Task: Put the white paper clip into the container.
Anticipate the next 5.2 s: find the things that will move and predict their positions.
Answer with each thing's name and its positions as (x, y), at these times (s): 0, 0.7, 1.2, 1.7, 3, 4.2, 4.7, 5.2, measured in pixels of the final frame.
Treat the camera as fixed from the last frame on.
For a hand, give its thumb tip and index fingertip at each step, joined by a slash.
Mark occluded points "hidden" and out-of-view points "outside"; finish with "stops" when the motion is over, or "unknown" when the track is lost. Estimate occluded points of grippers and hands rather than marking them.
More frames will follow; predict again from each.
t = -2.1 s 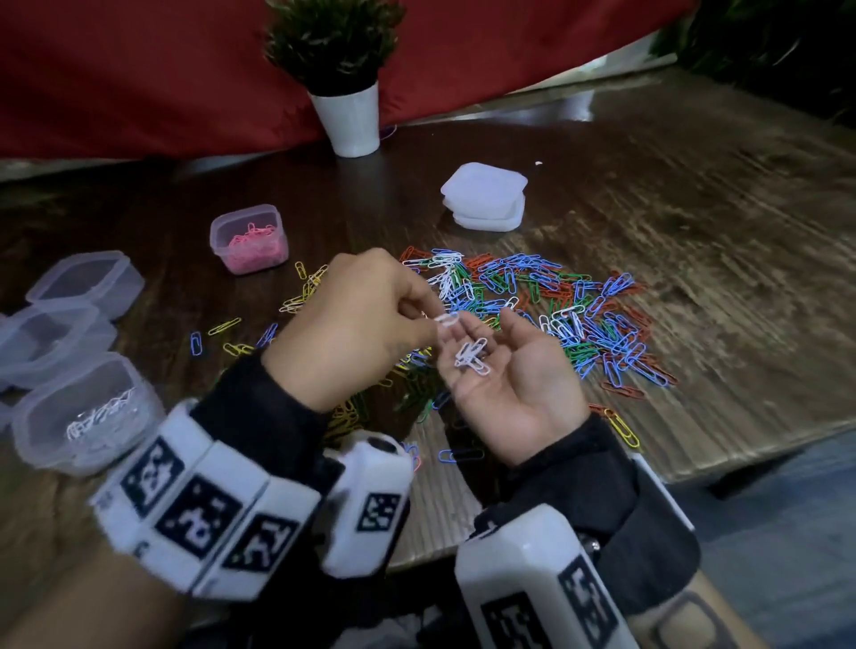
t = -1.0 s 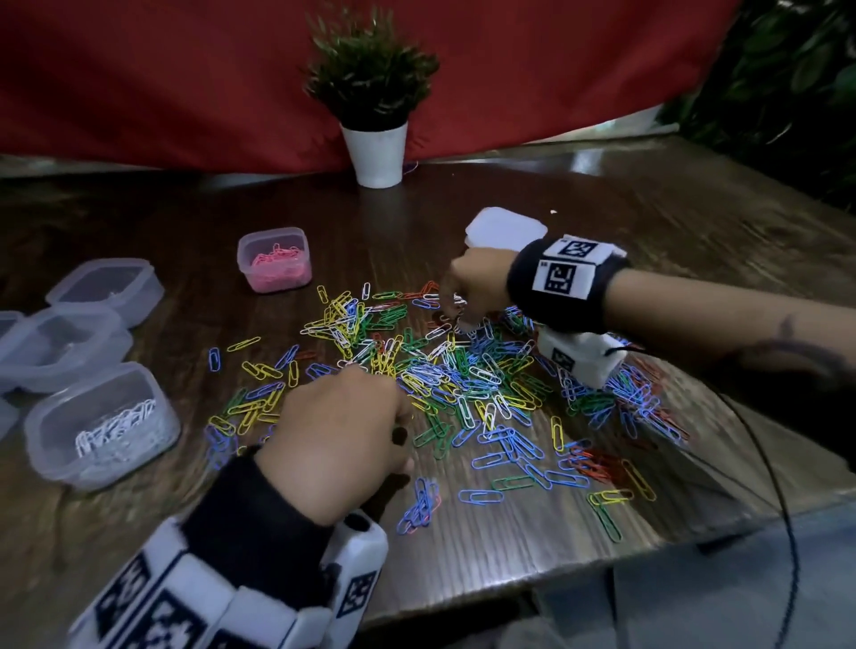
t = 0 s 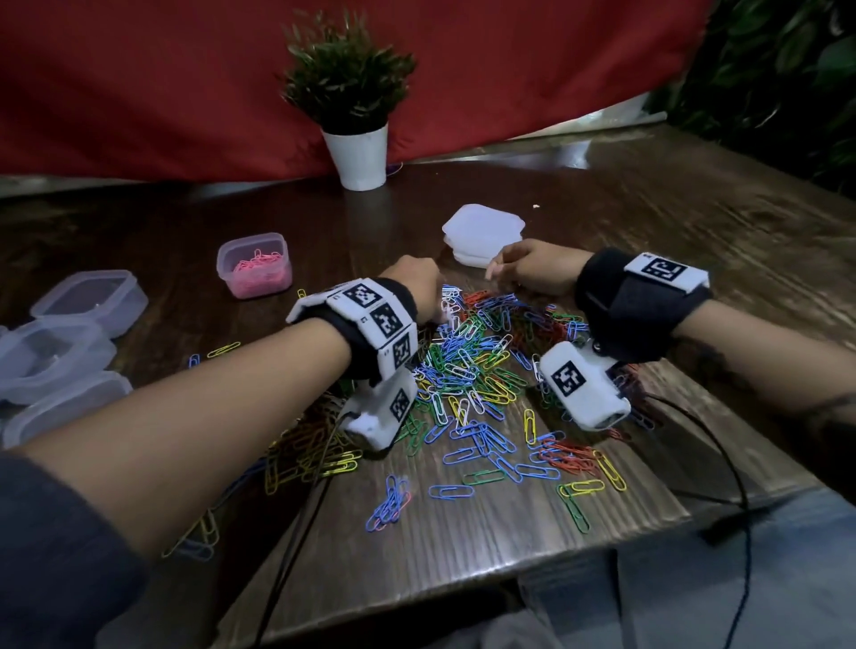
bunch of white paper clips: hidden (418, 282) (331, 331) (347, 312) (319, 336) (325, 337) (312, 338) (330, 338)
left hand: (450, 317)/(433, 309) (408, 292)/(426, 284) (343, 288)/(329, 300) (343, 279)/(381, 254) (307, 300)/(334, 271) (315, 305)/(350, 275) (303, 310)/(329, 274) (325, 302)/(352, 282)
right hand: (499, 274)/(490, 280) (469, 290)/(484, 289) (435, 298)/(450, 283) (421, 274)/(432, 275) (413, 352)/(427, 342) (404, 342)/(398, 337) (393, 358)/(404, 344) (346, 306)/(342, 319)

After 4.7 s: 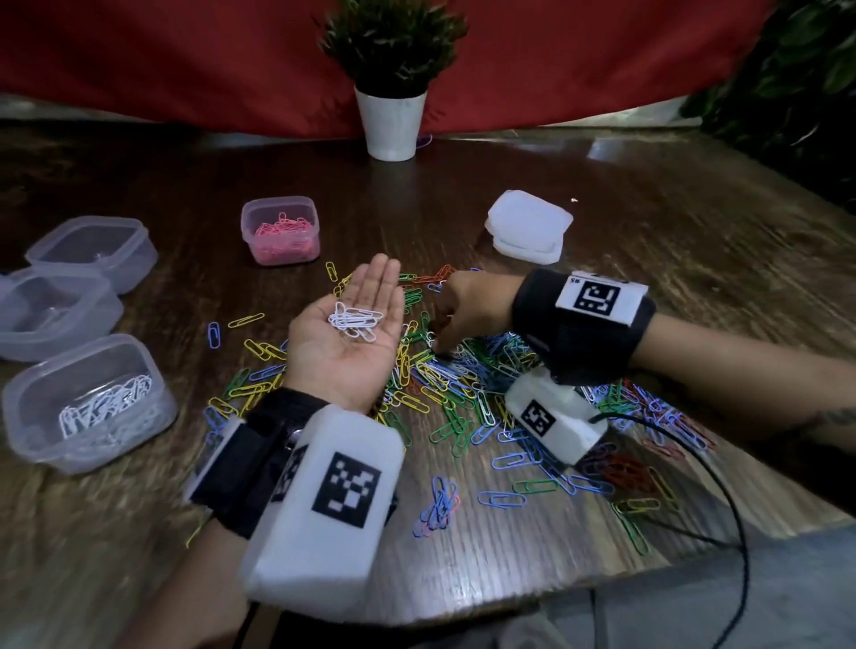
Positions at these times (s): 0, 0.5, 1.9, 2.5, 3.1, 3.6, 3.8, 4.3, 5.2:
bunch of white paper clips: (354, 320) (378, 322) (369, 328) (387, 326) (355, 322) (358, 323) (358, 326) (359, 327) (332, 320)
left hand: (346, 288)/(380, 252) (373, 281)/(411, 263) (381, 291)/(370, 299) (386, 284)/(422, 273) (377, 298)/(359, 313) (368, 290)/(368, 290) (367, 294)/(366, 292) (368, 297)/(365, 292) (338, 288)/(322, 290)
right hand: (432, 348)/(449, 335) (401, 290)/(395, 303) (462, 323)/(467, 309) (398, 303)/(408, 311) (557, 254)/(555, 270) (487, 293)/(496, 280) (494, 287)/(505, 288) (450, 275)/(455, 272) (437, 221)/(448, 222)

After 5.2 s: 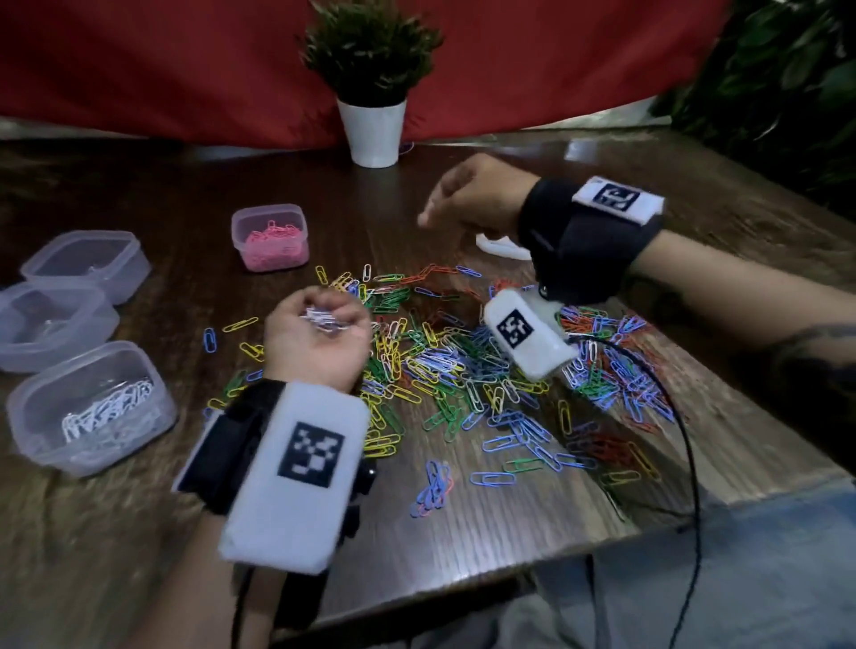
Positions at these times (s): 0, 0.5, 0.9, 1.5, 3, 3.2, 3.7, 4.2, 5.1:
bunch of white paper clips: (324, 318) (274, 316) (276, 312) (270, 307) (226, 306) (226, 310) (265, 316) (277, 320) (211, 311)
white paper clip: (366, 273) (366, 273) (366, 273) (366, 273) (363, 275) (362, 262) (333, 258) (305, 263) hidden
left hand: (328, 288)/(313, 290) (281, 285)/(265, 301) (281, 276)/(269, 297) (280, 269)/(264, 293) (245, 280)/(226, 294) (245, 280)/(225, 293) (254, 280)/(268, 261) (296, 252)/(282, 265) (219, 268)/(207, 288)
right hand: (420, 221)/(430, 222) (378, 296)/(396, 287) (387, 284)/(385, 277) (368, 276)/(353, 261) (370, 279)/(366, 275) (372, 268)/(371, 265) (333, 263)/(351, 266) (311, 259)/(312, 276) (342, 315)/(352, 308)

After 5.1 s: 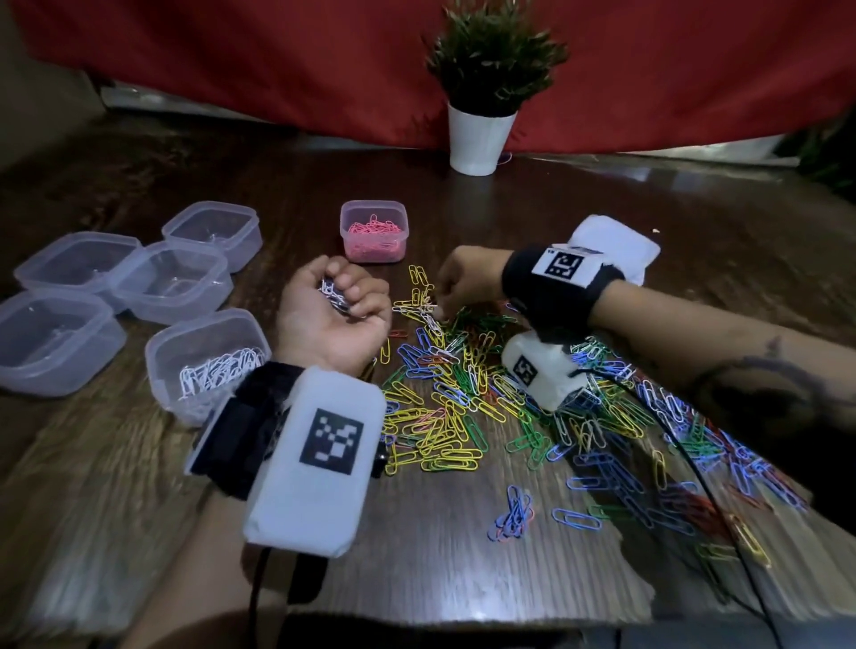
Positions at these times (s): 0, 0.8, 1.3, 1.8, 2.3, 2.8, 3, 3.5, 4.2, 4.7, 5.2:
bunch of white paper clips: (334, 297) (253, 346) (202, 377) hidden hidden hidden hidden hidden hidden hidden hidden
small bunch of white paper clips: hidden hidden hidden hidden hidden hidden hidden hidden hidden (464, 271) (439, 261)
left hand: (340, 256)/(332, 275) (277, 183)/(257, 250) (183, 279)/(197, 304) (136, 285)/(145, 296) (170, 407)/(209, 290) (392, 298)/(398, 287) (404, 319)/(399, 307) (391, 292)/(394, 297) (480, 314)/(462, 299) (454, 274)/(454, 277) (456, 253)/(451, 269)
right hand: (432, 317)/(442, 312) (348, 235)/(371, 256) (281, 263)/(280, 260) (194, 292)/(178, 296) (418, 294)/(405, 298) (443, 316)/(446, 303) (434, 328)/(446, 315) (426, 322)/(442, 319) (575, 271)/(567, 285) (664, 318)/(668, 330) (608, 352)/(606, 355)

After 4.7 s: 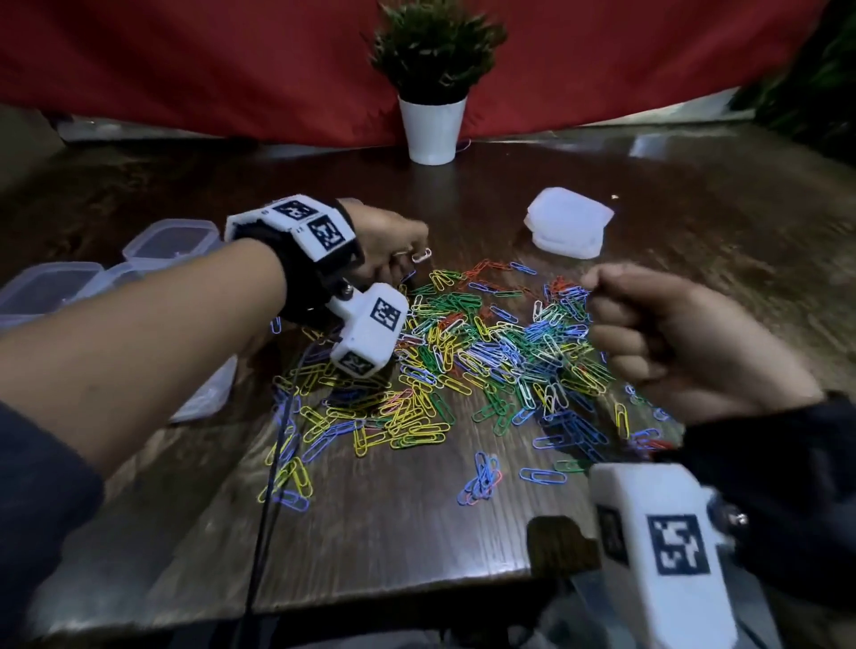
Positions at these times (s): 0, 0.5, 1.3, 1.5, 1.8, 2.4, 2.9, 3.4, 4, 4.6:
small bunch of white paper clips: (421, 256) (395, 249) (391, 265) (388, 266) (383, 268) hidden hidden (391, 279) hidden hidden
few white paper clips: hidden (541, 309) hidden hidden hidden (514, 239) (534, 206) (523, 243) (514, 277) hidden
left hand: (414, 260)/(412, 262) (411, 240)/(406, 254) (383, 308)/(389, 298) (384, 313)/(385, 302) (388, 286)/(370, 301) (423, 285)/(412, 307) (407, 339)/(408, 327) (394, 265)/(378, 264) (429, 319)/(414, 317) (391, 315)/(375, 307)
right hand: (601, 272)/(600, 281) (556, 313)/(549, 314) (462, 275)/(473, 300) (411, 283)/(407, 276) (430, 313)/(435, 303) (509, 235)/(531, 239) (546, 214)/(558, 205) (454, 338)/(450, 326) (502, 276)/(517, 280) (411, 319)/(410, 307)

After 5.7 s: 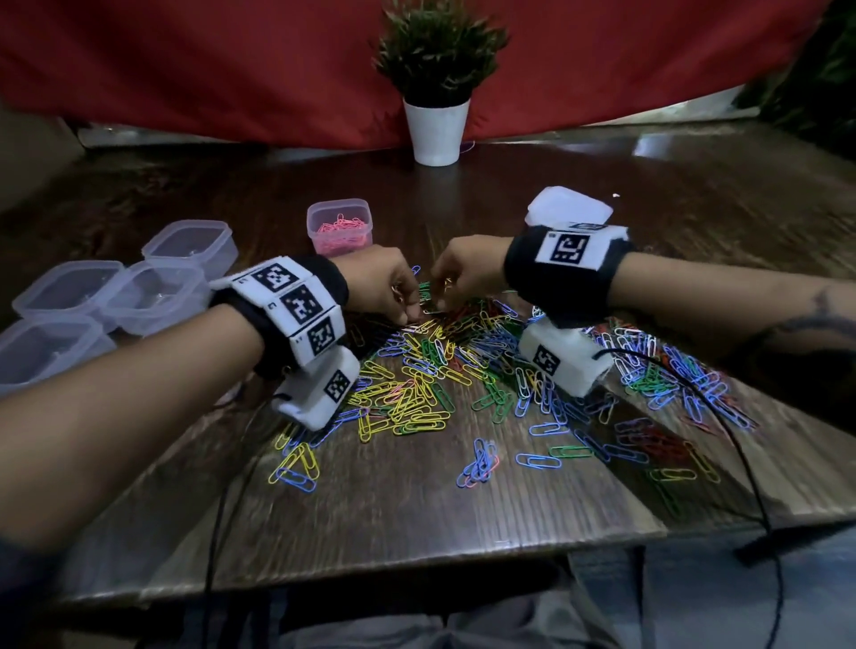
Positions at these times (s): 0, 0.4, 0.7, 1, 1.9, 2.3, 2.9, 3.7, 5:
small bunch of white paper clips: (397, 294) (394, 288) (392, 283) (383, 283) (384, 295) (384, 300) (377, 296) (366, 290) hidden
few white paper clips: (447, 284) (442, 285) (438, 285) (435, 286) (523, 255) (550, 293) (515, 283) (471, 269) hidden
left hand: (408, 321)/(417, 316) (416, 325)/(411, 321) (407, 297)/(399, 305) (399, 308)/(393, 308) (426, 345)/(417, 338) (397, 337)/(396, 334) (414, 332)/(403, 336) (372, 257)/(410, 264) (246, 305)/(253, 308)
right hand: (436, 305)/(435, 300) (437, 309)/(442, 301) (438, 300)/(439, 297) (435, 297)/(423, 294) (505, 251)/(511, 241) (521, 272)/(528, 268) (455, 324)/(467, 324) (460, 261)/(463, 256) (432, 270)/(427, 284)

